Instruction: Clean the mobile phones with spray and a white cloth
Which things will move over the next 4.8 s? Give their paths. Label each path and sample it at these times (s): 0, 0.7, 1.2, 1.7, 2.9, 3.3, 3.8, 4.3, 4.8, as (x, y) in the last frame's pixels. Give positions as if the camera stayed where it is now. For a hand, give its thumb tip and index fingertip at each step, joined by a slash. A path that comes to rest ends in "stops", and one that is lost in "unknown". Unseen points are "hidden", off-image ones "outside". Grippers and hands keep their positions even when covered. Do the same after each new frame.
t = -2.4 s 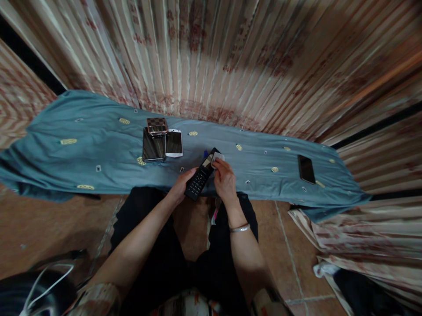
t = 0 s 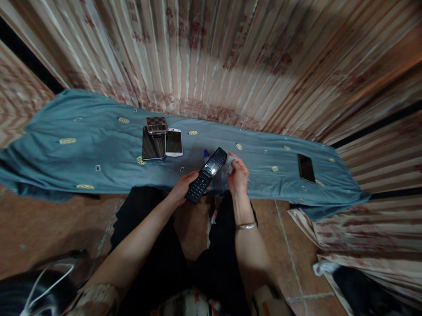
black flip phone: (204, 178) (198, 178) (189, 180) (185, 173) (191, 179) (188, 180) (191, 178) (185, 181) (181, 181)
white cloth: (229, 163) (215, 171) (200, 167) (193, 171) (197, 166) (195, 165) hidden hidden hidden
left hand: (200, 172)/(205, 172) (193, 169)/(199, 170) (179, 161)/(193, 167) (172, 160)/(191, 164) (187, 161)/(200, 163) (186, 161)/(197, 165) (189, 162)/(196, 167) (187, 159)/(195, 169) (183, 161)/(191, 167)
right hand: (232, 160)/(229, 154) (221, 168)/(215, 161) (201, 180)/(191, 173) (194, 185)/(184, 178) (200, 178)/(191, 165) (196, 181)/(185, 169) (198, 177)/(189, 165) (188, 179)/(180, 175) (183, 180)/(177, 173)

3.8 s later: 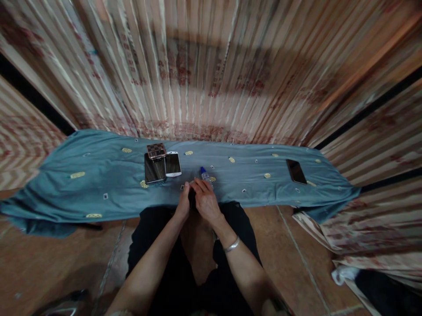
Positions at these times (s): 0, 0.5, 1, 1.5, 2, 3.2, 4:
black flip phone: (192, 195) (187, 199) (183, 199) (190, 195) (192, 194) (192, 193) (195, 190)
right hand: (198, 192)/(189, 183) (190, 196)/(182, 193) (185, 197)/(179, 191) (195, 190)/(186, 182) (196, 192)/(189, 184) (197, 190)/(190, 181) (202, 189)/(195, 175)

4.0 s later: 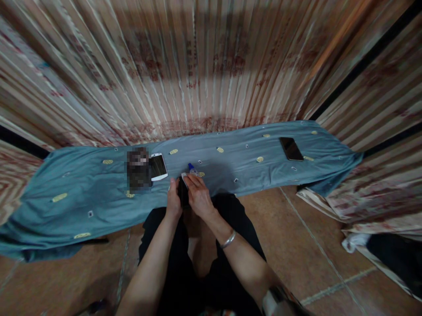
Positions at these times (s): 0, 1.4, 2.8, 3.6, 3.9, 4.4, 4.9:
white cloth: (185, 177) (186, 178) (187, 186) (187, 192) (186, 191) (185, 193) (181, 191)
left hand: (173, 177)/(185, 176) (169, 177)/(181, 177) (167, 175)/(178, 177) (165, 175)/(178, 177) stops
right hand: (190, 188)/(180, 175) (191, 189)/(183, 178) (189, 191)/(183, 181) (191, 197)/(182, 188) (191, 199)/(182, 188) (188, 196)/(180, 189) (185, 197)/(177, 191)

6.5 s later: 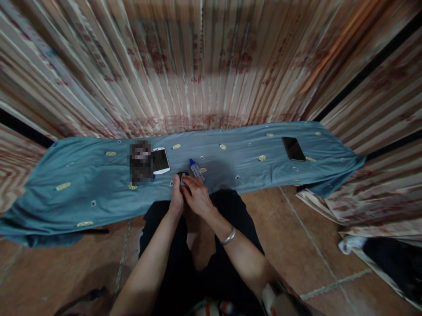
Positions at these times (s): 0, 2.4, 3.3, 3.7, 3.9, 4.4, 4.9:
black flip phone: (182, 180) hidden (199, 143) (199, 142) (201, 143) (201, 143) hidden
white cloth: (183, 179) hidden (205, 149) (205, 149) (206, 149) (207, 150) (211, 143)

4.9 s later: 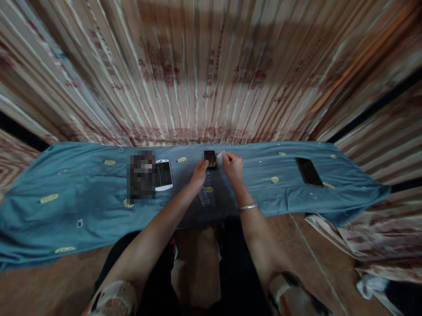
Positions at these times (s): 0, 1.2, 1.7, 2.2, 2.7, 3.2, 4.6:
white cloth: (220, 158) (183, 189) (178, 191) (179, 196) (174, 193) stops
small spray bottle with blue cap: (204, 197) (204, 197) (204, 197) (202, 193) (204, 191) (201, 194) (191, 195)
right hand: (223, 155)/(218, 156) (188, 182)/(185, 180) (182, 183)/(179, 182) (193, 178)/(191, 177) (192, 185)/(191, 177) (190, 186)/(182, 174) (180, 199)/(173, 187)

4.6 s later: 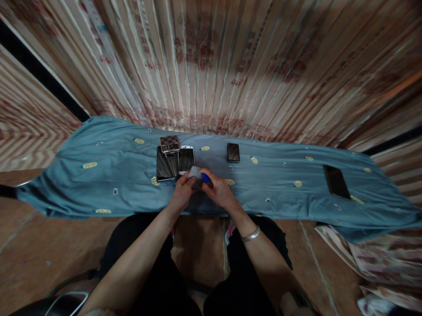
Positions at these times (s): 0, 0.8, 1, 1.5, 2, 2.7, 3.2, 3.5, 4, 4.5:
white cloth: (195, 176) (196, 176) (198, 175) (205, 173) (214, 170) (214, 170) (215, 170) (223, 177) (221, 172) (218, 167)
brown checkered phone: (170, 144) (170, 144) (170, 144) (170, 144) (171, 144) (173, 143) (189, 152) (211, 172) (213, 173) (206, 175)
left hand: (197, 177)/(196, 171) (192, 174)/(190, 168) (194, 173)/(192, 168) (187, 162)/(182, 155) unknown
right hand: (202, 185)/(197, 172) (213, 167)/(209, 163) (208, 166)/(200, 168) (209, 165)/(206, 165) (220, 163)/(218, 162) (219, 162)/(218, 163) (220, 160)/(217, 161) (218, 163)/(216, 165) (220, 163)/(219, 165) (218, 165)/(214, 166)

